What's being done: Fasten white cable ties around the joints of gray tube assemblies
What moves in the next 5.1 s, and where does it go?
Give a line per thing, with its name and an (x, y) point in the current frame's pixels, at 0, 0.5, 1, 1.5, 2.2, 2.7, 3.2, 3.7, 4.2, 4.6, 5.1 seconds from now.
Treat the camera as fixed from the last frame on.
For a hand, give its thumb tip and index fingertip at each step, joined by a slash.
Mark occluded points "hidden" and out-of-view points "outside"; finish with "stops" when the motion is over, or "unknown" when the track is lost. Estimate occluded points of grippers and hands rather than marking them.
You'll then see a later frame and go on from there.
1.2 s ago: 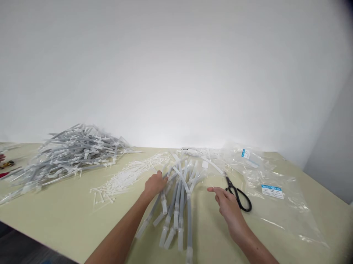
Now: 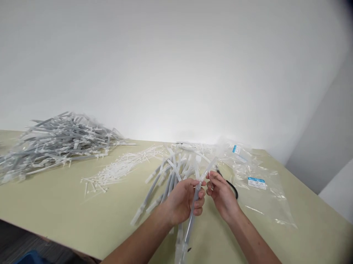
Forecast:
gray Y-shaped tube assembly: (196, 198) (201, 194) (188, 188) (185, 187) (187, 186) stops
white cable tie: (206, 180) (209, 184) (200, 178) (196, 179) (197, 180) (196, 180) (194, 178) (193, 180) (194, 181) (194, 180) (195, 184)
left hand: (200, 182)/(206, 186) (207, 178)/(209, 194) (193, 174)/(193, 186) (192, 172)/(193, 179) (196, 175)/(195, 181) (196, 176)/(195, 181) (195, 177)/(195, 179) (195, 177)/(194, 180) (197, 179)/(194, 183) (190, 175)/(192, 185) (193, 174)/(196, 180)
right hand: (210, 176)/(209, 175) (208, 181)/(205, 179) (205, 179)/(203, 173) (202, 181)/(202, 175) (199, 183)/(202, 180) (202, 181)/(203, 177) (201, 180)/(197, 177) (198, 182)/(196, 181) (198, 182)/(195, 183) (198, 182)/(197, 186) (197, 182)/(196, 190)

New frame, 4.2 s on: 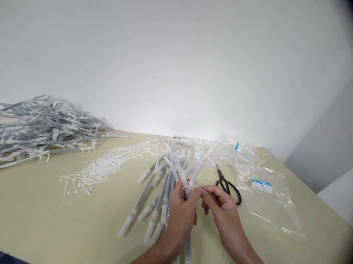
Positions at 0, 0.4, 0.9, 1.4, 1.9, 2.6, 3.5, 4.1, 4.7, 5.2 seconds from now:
gray Y-shaped tube assembly: (189, 202) (189, 201) (192, 202) (185, 200) (183, 197) (184, 197) (191, 204) (191, 204) (191, 201) (190, 199)
white cable tie: (196, 188) (196, 187) (197, 192) (196, 192) (197, 185) (198, 187) (202, 192) (198, 193) (197, 190) (197, 188)
left hand: (200, 187)/(196, 190) (192, 182)/(193, 193) (196, 181)/(198, 187) (195, 180)/(192, 188) (191, 176)/(190, 184) (193, 178)/(188, 186) (196, 181)/(197, 194) (197, 182)/(197, 193) (193, 181)/(194, 192) (195, 181)/(193, 189)
right hand: (202, 192)/(198, 191) (202, 191)/(200, 194) (200, 191)/(199, 200) (199, 192)/(199, 200) (204, 190)/(202, 197) (204, 192)/(202, 199) (203, 189)/(202, 201) (200, 189)/(199, 202) (199, 190)/(198, 198) (200, 190)/(198, 195)

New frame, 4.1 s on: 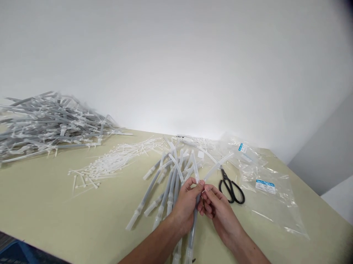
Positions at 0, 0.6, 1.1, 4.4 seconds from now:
left hand: (204, 179)/(203, 190) (199, 178)/(200, 188) (201, 178)/(199, 186) (194, 179)/(198, 179)
right hand: (206, 186)/(204, 198) (205, 187)/(204, 194) (205, 186)/(203, 191) (168, 159)/(166, 157)

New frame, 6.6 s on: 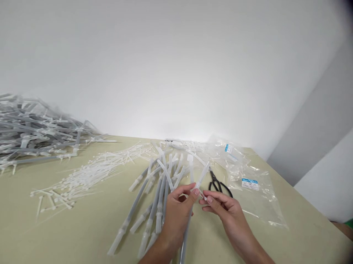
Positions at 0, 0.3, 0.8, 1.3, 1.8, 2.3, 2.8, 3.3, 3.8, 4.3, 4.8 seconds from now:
gray Y-shaped tube assembly: (191, 205) (192, 206) (193, 207) (195, 207) (197, 204) (186, 205) (186, 206) (184, 206) (183, 207) (188, 212) (193, 207)
white cable tie: hidden hidden hidden hidden (191, 184) (177, 192) (178, 188) (176, 189) (175, 189) (179, 193) (185, 188)
white cable tie: (202, 195) (201, 196) (202, 197) (205, 197) (209, 192) (198, 197) (200, 197) (197, 198) (196, 194) (198, 199) (203, 194)
left hand: (199, 190)/(196, 185) (200, 192)/(196, 186) (201, 193)/(197, 187) (201, 194)/(186, 179) (203, 198)/(198, 188) (195, 187)/(194, 198) (193, 185)/(194, 193) (191, 185)/(190, 192) (191, 185)/(190, 194) (193, 189)/(195, 197) (193, 190)/(195, 190)
right hand: (209, 198)/(203, 193) (206, 200)/(201, 196) (205, 199)/(201, 194) (210, 196)/(207, 190) (213, 193)/(215, 194) (205, 198)/(209, 201) (207, 200)/(213, 205) (204, 200)/(212, 206) (202, 201)/(198, 199) (201, 202)/(199, 212) (205, 197)/(200, 195)

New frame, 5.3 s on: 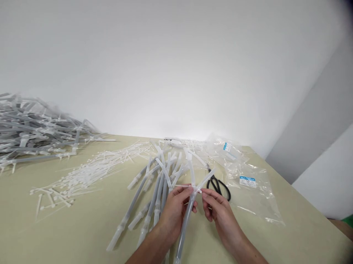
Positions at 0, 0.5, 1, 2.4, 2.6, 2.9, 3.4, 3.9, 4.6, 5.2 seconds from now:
gray Y-shaped tube assembly: (191, 202) (194, 205) (195, 205) (197, 206) (197, 204) (195, 204) (197, 206) (197, 202) stops
white cable tie: (184, 186) (188, 186) (189, 186) (189, 188) (188, 187) (187, 186) (191, 189) (190, 188) (197, 189) hidden
left hand: (194, 187)/(194, 189) (200, 192)/(197, 188) (202, 193)/(196, 184) (202, 194)/(196, 185) (200, 191)/(195, 186) (202, 193)/(192, 184) (203, 193)/(196, 185) (201, 191)/(199, 188) (211, 200)/(204, 200) (207, 199)/(206, 202)
right hand: (203, 194)/(199, 192) (204, 192)/(203, 200) (206, 190)/(205, 197) (208, 192)/(204, 195) (208, 192)/(204, 194) (207, 191)/(206, 203) (208, 191)/(204, 197) (207, 188)/(201, 192) (206, 191)/(204, 200) (204, 191)/(201, 201)

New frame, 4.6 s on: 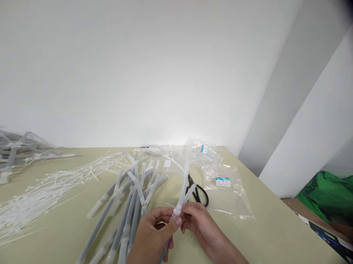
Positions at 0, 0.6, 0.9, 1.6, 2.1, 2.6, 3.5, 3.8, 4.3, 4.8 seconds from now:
gray Y-shaped tube assembly: (174, 222) (173, 223) (177, 226) (173, 219) (171, 224) (171, 229) (170, 227) (170, 231) (170, 233) (166, 227)
white cable tie: (171, 206) hidden hidden (167, 208) (163, 206) (166, 207) (167, 208) (167, 210) (169, 213) (161, 204)
white cable tie: hidden hidden hidden hidden (179, 211) (180, 215) (181, 214) (180, 218) (182, 219) (186, 216)
left hand: (184, 218)/(179, 218) (182, 217)/(181, 220) (182, 220)/(184, 223) (179, 211)/(175, 208) (175, 208)/(172, 199) (177, 209)/(172, 197) (175, 211)/(178, 212) (176, 211)/(179, 204) (176, 214)/(181, 214) (173, 210)/(168, 192)
right hand: (180, 207)/(179, 218) (179, 207)/(176, 219) (182, 214)/(178, 222) (181, 200)/(180, 214) (180, 203)/(180, 215) (181, 208)/(180, 212) (184, 214)/(178, 209) (180, 219)/(179, 212) (183, 221)/(182, 215) (188, 206)/(180, 207)

